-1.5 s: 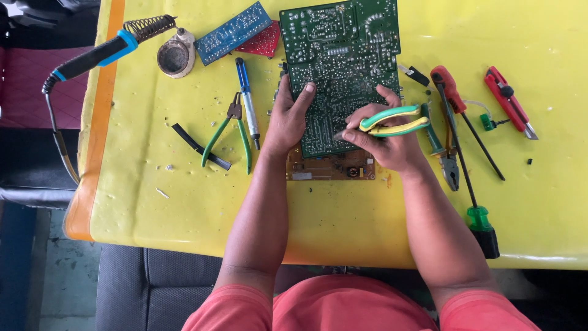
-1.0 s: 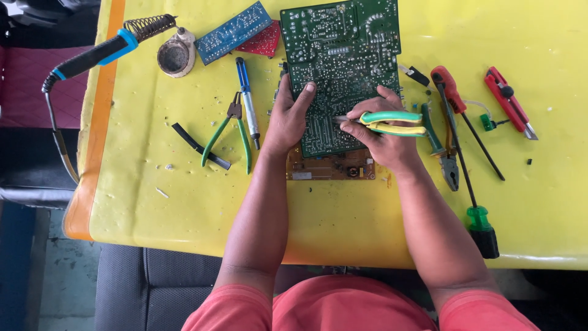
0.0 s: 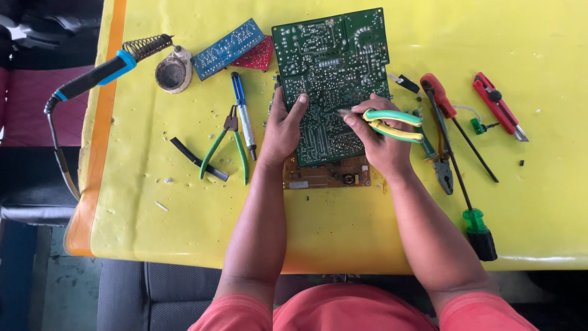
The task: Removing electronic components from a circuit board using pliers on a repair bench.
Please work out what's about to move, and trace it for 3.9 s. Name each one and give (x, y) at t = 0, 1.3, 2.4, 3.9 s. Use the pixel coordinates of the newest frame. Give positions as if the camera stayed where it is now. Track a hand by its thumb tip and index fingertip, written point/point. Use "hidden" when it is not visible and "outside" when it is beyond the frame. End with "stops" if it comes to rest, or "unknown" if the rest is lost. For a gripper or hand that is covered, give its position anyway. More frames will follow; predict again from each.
green and yellow needle-nose pliers: (380, 121) (394, 119) (385, 119) (382, 123)
right hand: (344, 118)/(355, 113) (358, 116)/(365, 116) (349, 120)/(356, 118) (344, 125)/(355, 120)

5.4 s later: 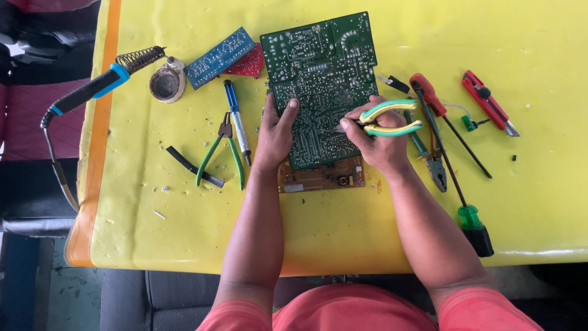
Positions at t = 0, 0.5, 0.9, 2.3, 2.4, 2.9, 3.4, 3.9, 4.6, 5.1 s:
green and yellow needle-nose pliers: (378, 121) (380, 123) (382, 123) (376, 126) (373, 128) (372, 127) (369, 127) (368, 130) stops
right hand: (341, 123)/(351, 122) (342, 123)/(353, 124) (345, 125)/(355, 125) (339, 134)/(349, 130) (337, 135)/(347, 131) (335, 137)/(345, 133) (332, 136)/(343, 131) (330, 140)/(341, 134) stops

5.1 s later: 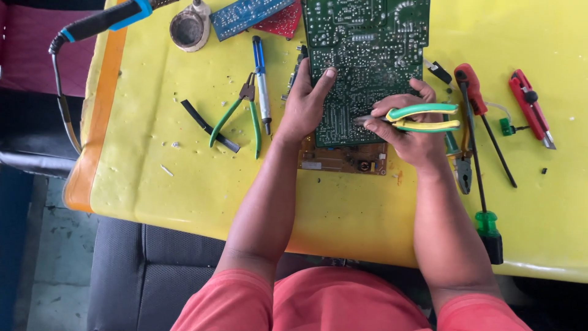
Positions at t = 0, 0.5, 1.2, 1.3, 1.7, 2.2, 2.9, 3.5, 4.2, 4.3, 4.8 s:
left hand: (332, 68)/(331, 55) (329, 69)/(312, 53) (330, 70)/(313, 54) (330, 70)/(311, 53) (331, 69)/(328, 52) (331, 69)/(314, 51) (332, 69)/(321, 51) (332, 71)/(322, 54) (329, 73)/(320, 57) stops
right hand: (367, 123)/(375, 118) (375, 111)/(384, 105) (363, 113)/(373, 109) (363, 111)/(373, 107) (361, 114)/(370, 109) (364, 116)/(373, 112) (360, 122)/(373, 119) (362, 117)/(372, 113) (364, 118)/(373, 114) (364, 122)/(374, 118) (354, 116)/(366, 109)

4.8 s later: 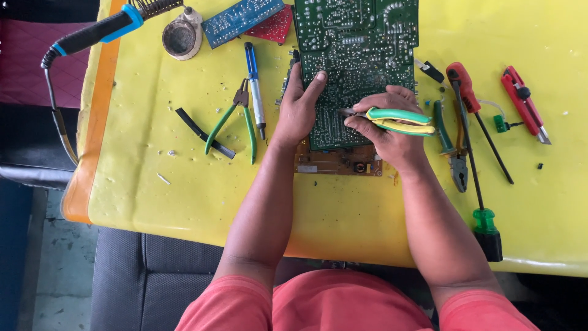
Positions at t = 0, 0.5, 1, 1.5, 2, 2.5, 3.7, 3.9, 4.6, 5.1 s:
right hand: (346, 118)/(357, 110) (346, 122)/(359, 114) (346, 119)/(359, 110) (346, 122)/(357, 113) (349, 122)/(361, 114) (349, 121)/(360, 114) (348, 125)/(358, 118) (347, 124)/(356, 116) (348, 127)/(357, 120) (353, 134)/(360, 127)

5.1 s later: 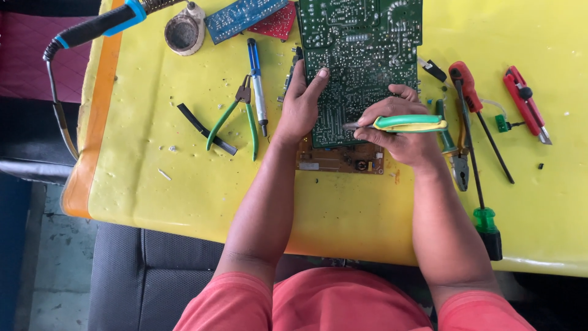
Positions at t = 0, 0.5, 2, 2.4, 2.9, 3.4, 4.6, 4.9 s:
large green circuit board: (358, 63) (358, 63) (358, 66) (359, 65) (358, 67) (359, 67) (366, 62) (390, 64)
green and yellow needle-nose pliers: (396, 124) (396, 124) (402, 123) (401, 125) (400, 127) (401, 125) (463, 101) (482, 103)
left hand: (323, 70)/(313, 53) (323, 72)/(300, 60) (324, 72)/(301, 59) (323, 73)/(301, 59) (323, 72)/(305, 58) (324, 72)/(302, 60) (335, 66)/(332, 55) (351, 76)/(349, 61)
right hand: (355, 132)/(363, 124) (356, 136)/(362, 128) (359, 132)/(367, 129) (359, 133)/(367, 130) (360, 136)/(367, 133) (360, 132)/(367, 128) (428, 90)/(430, 88) (451, 88)/(450, 87)

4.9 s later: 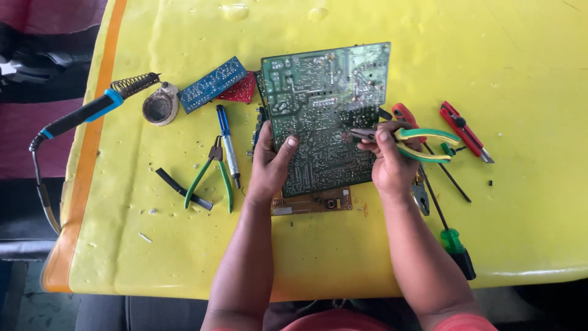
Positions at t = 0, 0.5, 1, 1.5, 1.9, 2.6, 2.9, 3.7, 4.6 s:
green and yellow needle-nose pliers: (411, 141) (391, 142) (370, 145) (357, 154) (359, 150) (362, 148) (359, 150) (362, 149) (367, 144)
left hand: (295, 133)/(292, 121) (289, 132)/(290, 119) (284, 127)/(288, 117) (282, 127)/(285, 117) (282, 129)/(285, 120) (283, 127)/(285, 116) stops
right hand: (382, 132)/(383, 130) (358, 138)/(364, 135) (335, 141)/(344, 136) (322, 156)/(329, 149) (326, 151)/(334, 144) (327, 149)/(335, 143) (325, 151)/(333, 145) (327, 152)/(334, 147) (332, 148)/(339, 146)

